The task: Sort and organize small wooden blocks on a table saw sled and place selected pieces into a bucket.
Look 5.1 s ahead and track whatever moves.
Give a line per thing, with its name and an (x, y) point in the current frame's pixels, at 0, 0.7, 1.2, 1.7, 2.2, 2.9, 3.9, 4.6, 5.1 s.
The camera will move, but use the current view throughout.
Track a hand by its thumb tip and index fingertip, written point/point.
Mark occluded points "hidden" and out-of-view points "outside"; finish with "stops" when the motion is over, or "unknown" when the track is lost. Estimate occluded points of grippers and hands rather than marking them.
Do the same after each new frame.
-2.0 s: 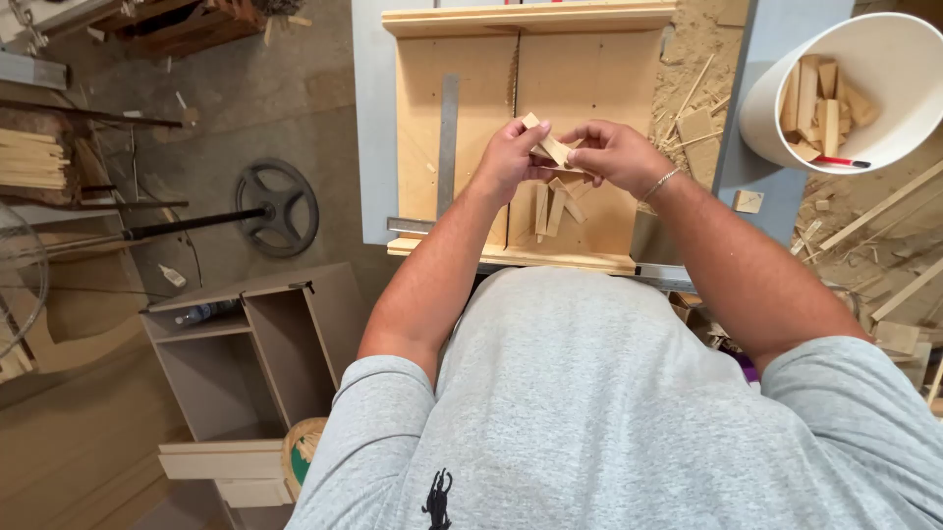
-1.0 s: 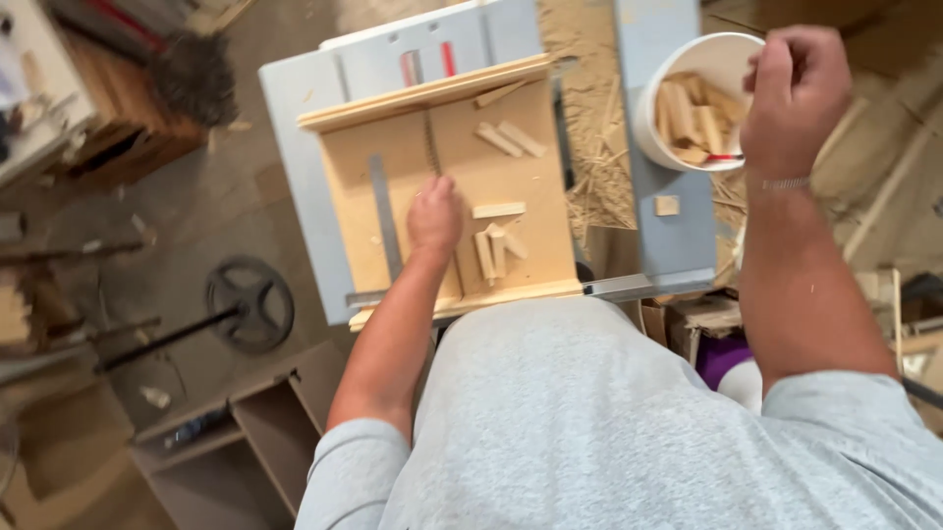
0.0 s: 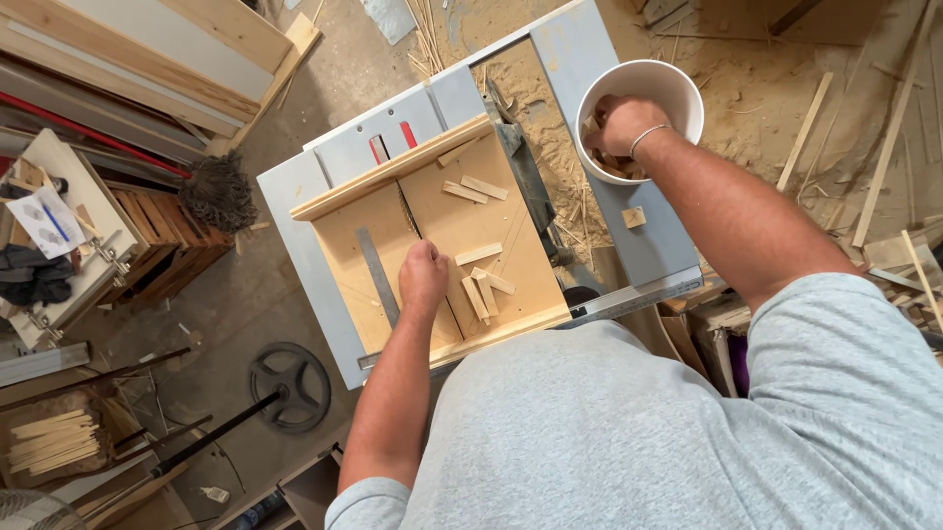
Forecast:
small wooden block: hidden hidden hidden hidden (619, 105) (494, 171) hidden hidden hidden
left hand: (439, 259)/(436, 264) (440, 259)/(434, 265) (438, 261)/(436, 267) (439, 260)/(436, 265) (438, 261)/(435, 263) (448, 257)/(441, 258) (549, 155)/(534, 115) (422, 431)/(424, 428) (393, 416)/(398, 412)
right hand: (584, 143)/(595, 119) (598, 133)/(596, 118) (606, 119)/(611, 121) (595, 125)/(590, 116) (630, 94)/(633, 82) (494, 157)/(496, 151) (646, 151)/(644, 144) unknown

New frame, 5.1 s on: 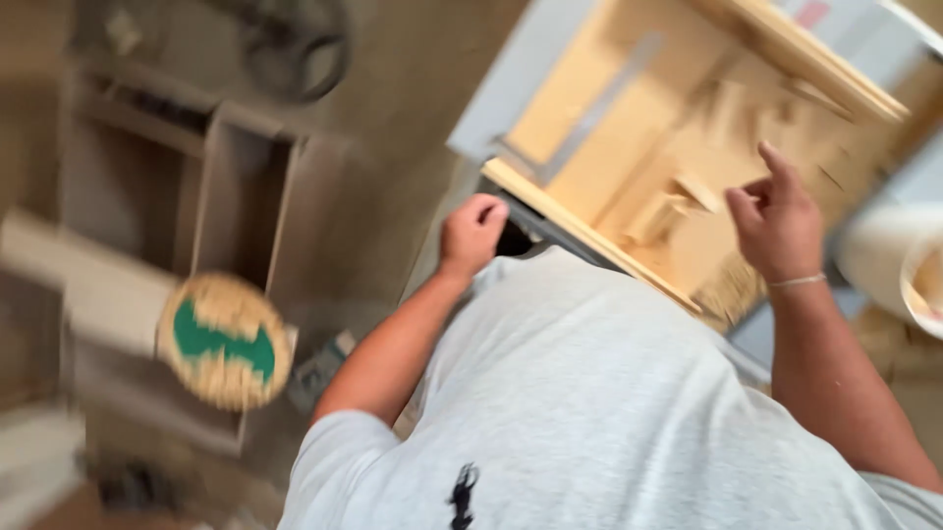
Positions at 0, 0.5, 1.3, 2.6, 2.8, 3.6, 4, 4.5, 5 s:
small wooden block: (655, 209) (655, 209) (667, 193) (636, 177) (641, 181) (629, 187) (629, 187) (629, 187) (607, 197)
small wooden block: (673, 219) (673, 219) (673, 219) (673, 219) (673, 219) (656, 188) (634, 192) (630, 181) (612, 190)
metal try square: (595, 112) (595, 112) (613, 93) stops
left hand: (499, 209)/(502, 210) (543, 168)/(541, 172) (601, 148)/(604, 139) (586, 184)/(601, 163) (610, 174)/(626, 169) (626, 186)/(632, 181) (621, 172)/(621, 179) (619, 169)/(630, 167) (583, 177)/(597, 180)
right hand: (733, 193)/(762, 150) (710, 256)/(719, 245) (654, 201)/(667, 207) (709, 210)/(715, 206) (704, 218)/(712, 217) (661, 206)/(678, 194) (678, 220)/(690, 206) (632, 200)/(643, 190) (711, 199)/(723, 199)

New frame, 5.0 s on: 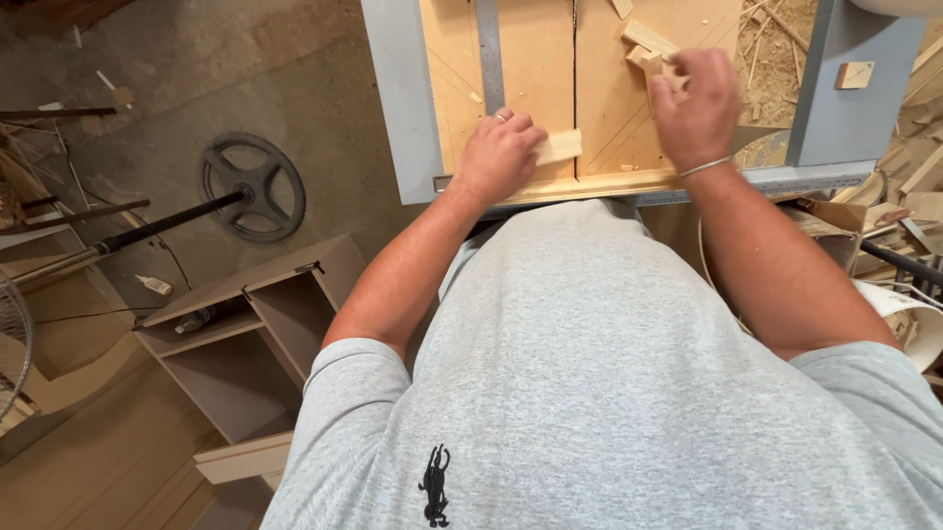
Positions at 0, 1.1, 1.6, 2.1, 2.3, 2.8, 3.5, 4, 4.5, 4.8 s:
small wooden block: (557, 153) (550, 178) stops
small wooden block: (558, 140) (550, 166) stops
small wooden block: (657, 77) (560, 137) (557, 152) (557, 152) (557, 152) (557, 152) (546, 154) stops
small wooden block: (639, 57) (639, 57) (604, 97) (561, 121) (564, 138) (556, 138) (549, 141) stops
small wooden block: (650, 38) (650, 38) (650, 38) (650, 38) (650, 38) (578, 91) (546, 128) stops
metal try square: (492, 71) (492, 71) (492, 71) (492, 71) (492, 71) (492, 71) (491, 78) (507, 82) stops
left hand: (524, 150)/(539, 142) (543, 146)/(537, 136) (535, 129)/(545, 106) (542, 131)/(548, 112) (534, 148)/(533, 142) (504, 114)/(511, 112) (501, 159)/(480, 171) (525, 211)/(497, 176) (507, 208)/(496, 175) (507, 207)/(497, 175)
right hand: (654, 77)/(666, 69) (628, 88)/(635, 85) (616, 114)/(618, 113) (585, 116)/(580, 124) (624, 76)/(634, 65) (595, 111)/(594, 108) (570, 158)/(561, 122) (566, 166)/(561, 128) (558, 137)/(561, 122) (556, 123)/(558, 110)

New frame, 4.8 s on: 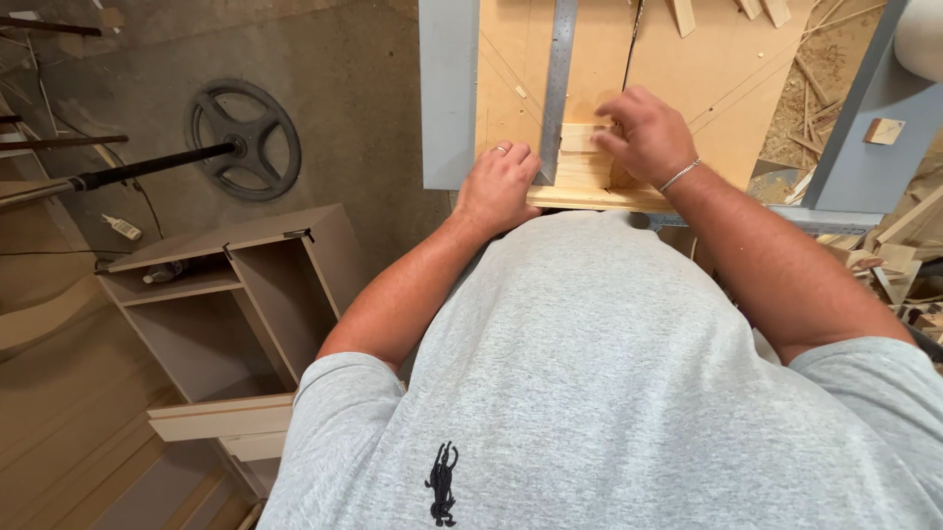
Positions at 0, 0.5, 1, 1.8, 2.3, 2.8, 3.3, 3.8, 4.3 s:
small wooden block: (684, 15) outside (702, 92) (751, 60) stops
small wooden block: (750, 7) (750, 7) (750, 7) (741, 39) (751, 38) stops
small wooden block: (776, 12) (776, 12) (776, 12) (776, 12) (776, 12) outside (756, 23) stops
left hand: (535, 206)/(531, 172) (533, 207)/(527, 175) (551, 211)/(537, 174) (560, 172)/(529, 150) (562, 168)/(530, 151) stops
right hand: (600, 129)/(605, 116) (666, 18)/(692, 18) (711, 100)/(727, 93) (707, 59)/(720, 38) (731, 61)/(747, 16) (757, 10)/outside outside outside outside

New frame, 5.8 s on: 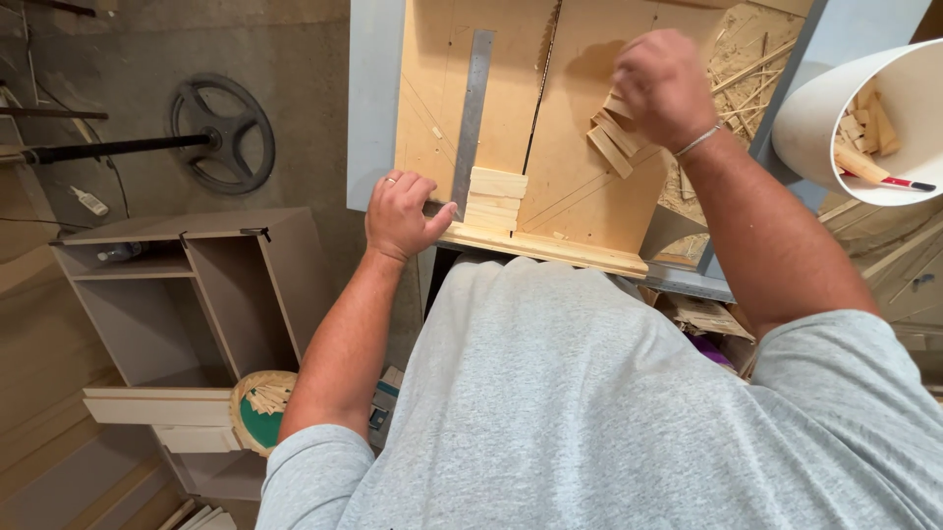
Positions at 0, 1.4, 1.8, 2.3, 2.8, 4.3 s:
left hand: (450, 206)/(431, 197) (436, 137)/(431, 138) (401, 126)/(392, 120) (490, 124)/(498, 122) (822, 100)/(822, 95) (444, 232)/(442, 206)
right hand: (620, 70)/(630, 77) (572, 216)/(581, 209) (649, 186)/(662, 187) (806, 195)/(823, 174) (680, 206)/(685, 197) (494, 197)/(499, 168)

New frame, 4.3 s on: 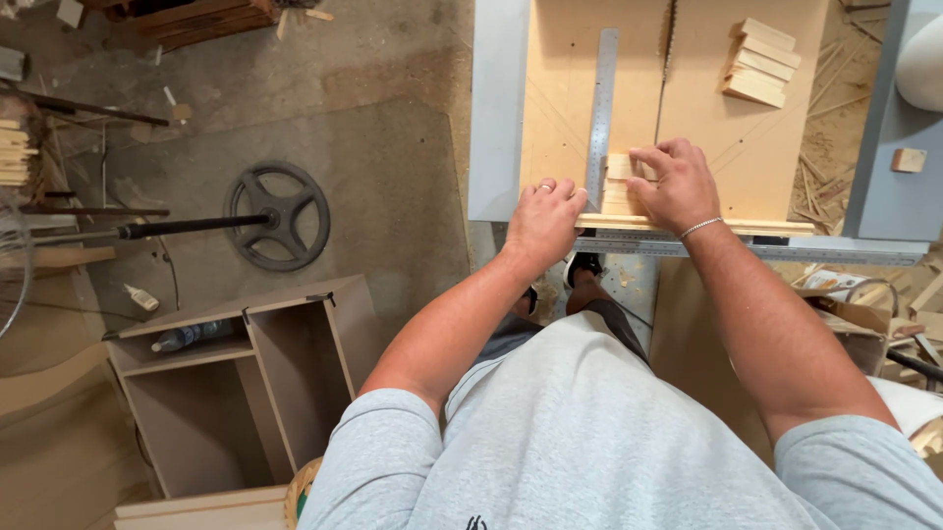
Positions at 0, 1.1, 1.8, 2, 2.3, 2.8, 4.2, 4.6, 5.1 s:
right hand: (632, 185)/(636, 154) (654, 186)/(658, 175) (633, 210)/(646, 162) (631, 211)/(644, 161) (630, 211)/(645, 162) (631, 210)/(644, 161) (638, 184)/(644, 157) (639, 176)/(643, 163) (632, 195)/(638, 158)

